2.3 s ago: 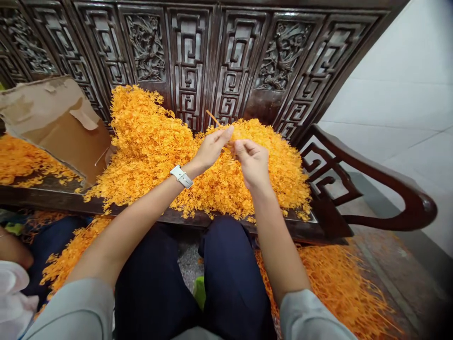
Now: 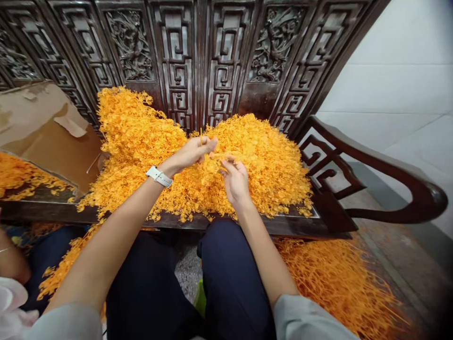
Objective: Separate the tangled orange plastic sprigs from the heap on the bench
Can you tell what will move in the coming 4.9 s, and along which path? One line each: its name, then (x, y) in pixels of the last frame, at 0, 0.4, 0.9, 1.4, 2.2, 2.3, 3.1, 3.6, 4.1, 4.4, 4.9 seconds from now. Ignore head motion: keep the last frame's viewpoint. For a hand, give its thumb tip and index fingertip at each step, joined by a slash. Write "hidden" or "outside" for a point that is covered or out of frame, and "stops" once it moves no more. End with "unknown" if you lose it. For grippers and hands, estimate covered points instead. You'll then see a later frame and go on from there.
orange plastic sprig: (214, 158) (220, 159) (222, 161) (204, 143) (222, 171) (225, 169) (221, 123) (233, 163) (217, 154) (194, 134) (210, 139)
left hand: (220, 146)/(213, 154) (216, 144)/(213, 153) (218, 162)/(199, 166) (190, 141)/(191, 146) (212, 167)/(207, 170) (212, 166)/(207, 170) (214, 131)/(211, 146) (226, 163)/(213, 172) (201, 148)/(204, 152) (184, 134)/(180, 141) (200, 140)/(195, 148)
right hand: (225, 159)/(227, 161) (225, 157)/(227, 160) (239, 156)/(240, 167) (251, 151)/(252, 152) (247, 150)/(240, 161) (254, 148)/(247, 161) (254, 145)/(245, 142) (266, 136)/(249, 159) (239, 147)/(236, 175) (285, 127)/(269, 161) (226, 141)/(227, 153)

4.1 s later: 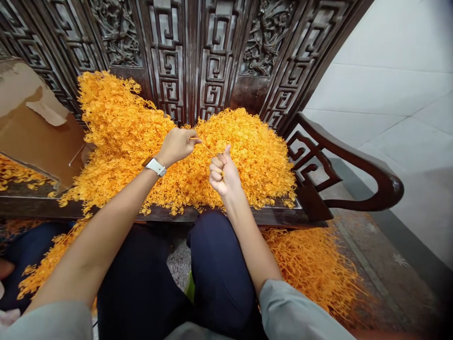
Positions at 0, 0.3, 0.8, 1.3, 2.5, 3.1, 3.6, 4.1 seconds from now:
orange plastic sprig: (207, 147) (184, 126) (200, 131) (173, 91) (203, 101) (211, 140) (172, 94) (194, 98)
left hand: (191, 140)/(194, 145) (173, 125)/(170, 133) (190, 132)/(185, 140) (167, 104)/(172, 116) (214, 126)/(200, 135) (216, 137)/(211, 145) (175, 111)/(171, 123) (203, 116)/(201, 130)
right hand: (228, 140)/(225, 167) (271, 119)/(255, 153) (215, 133)/(217, 145) (244, 139)/(241, 122) (205, 117)/(207, 130) (207, 158)/(213, 171) (220, 147)/(215, 160) (213, 130)/(216, 120)

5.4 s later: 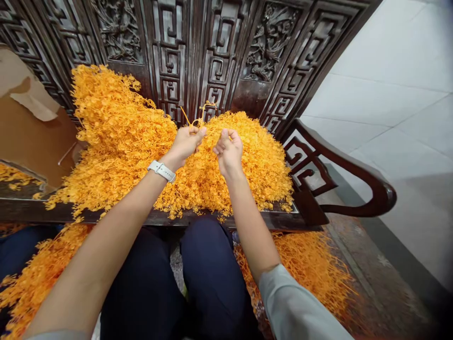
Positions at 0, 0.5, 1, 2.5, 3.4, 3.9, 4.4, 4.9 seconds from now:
orange plastic sprig: (202, 115) (180, 117) (201, 115) (160, 136) (173, 116) (211, 128) (195, 114) (205, 112)
left hand: (206, 128)/(202, 138) (187, 129)/(182, 138) (197, 133)/(188, 144) (159, 117)/(163, 129) (173, 125)/(173, 135) (211, 145)/(211, 145) (192, 130)/(190, 131) (198, 130)/(201, 131)
right hand: (221, 127)/(221, 137) (231, 135)/(236, 127) (221, 152)/(221, 164) (241, 222)/(224, 223) (243, 241)/(243, 243) (204, 158)/(210, 154) (209, 217)/(205, 228) (227, 148)/(227, 146)

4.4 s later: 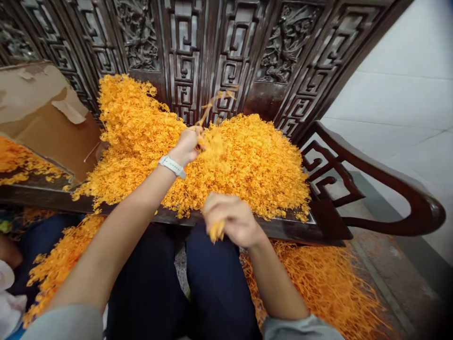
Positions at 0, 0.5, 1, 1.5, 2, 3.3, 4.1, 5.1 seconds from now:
orange plastic sprig: (207, 115) (217, 114) (192, 117) (211, 122) hidden (184, 113) (180, 113) (197, 120)
left hand: (203, 131)/(202, 132) (210, 131)/(212, 132) (195, 132)/(193, 132) (207, 138)/(208, 138) unknown
right hand: (214, 217)/(209, 226) (237, 150)/(238, 148) (228, 161)/(227, 166) (216, 159)/(220, 168) (241, 161)/(241, 158) (262, 149)/(261, 152) (199, 208)/(189, 211) (194, 197)/(198, 215)

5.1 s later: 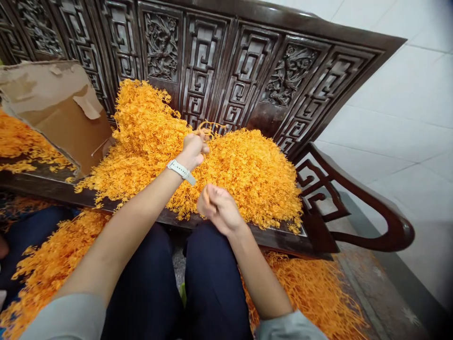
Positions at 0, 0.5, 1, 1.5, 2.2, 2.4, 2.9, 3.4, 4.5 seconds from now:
orange plastic sprig: (210, 130) (229, 123) (249, 130) (423, 259) hidden hidden hidden hidden hidden
left hand: (203, 140)/(199, 132) (221, 138)/(221, 137) (229, 151)/(228, 152) (211, 142)/(214, 145) (177, 135)/(175, 133) (178, 123)/(169, 113) (184, 136)/(172, 117) (184, 126)/(184, 129) (188, 130)/(177, 105)
right hand: (207, 196)/(208, 214) (238, 161)/(239, 157) (245, 172)/(247, 176) (422, 244)/(432, 250) (204, 142)/(212, 149) (185, 133)/(188, 131) (233, 105)/(231, 112) (233, 123)/(237, 125) (221, 96)/(211, 112)

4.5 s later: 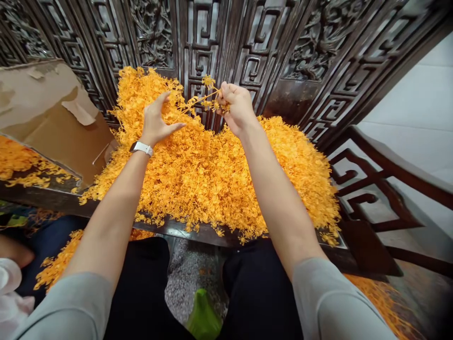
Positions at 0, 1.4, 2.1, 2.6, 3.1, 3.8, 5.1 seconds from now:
orange plastic sprig with florets: (207, 98) hidden outside (240, 41) (237, 62) (195, 72) hidden
left hand: (187, 126)/(173, 96) (166, 121)/(146, 111) (224, 46)/(215, 68) (259, 30)/(245, 63) (233, 50)/(227, 54) outside/(198, 44) unknown

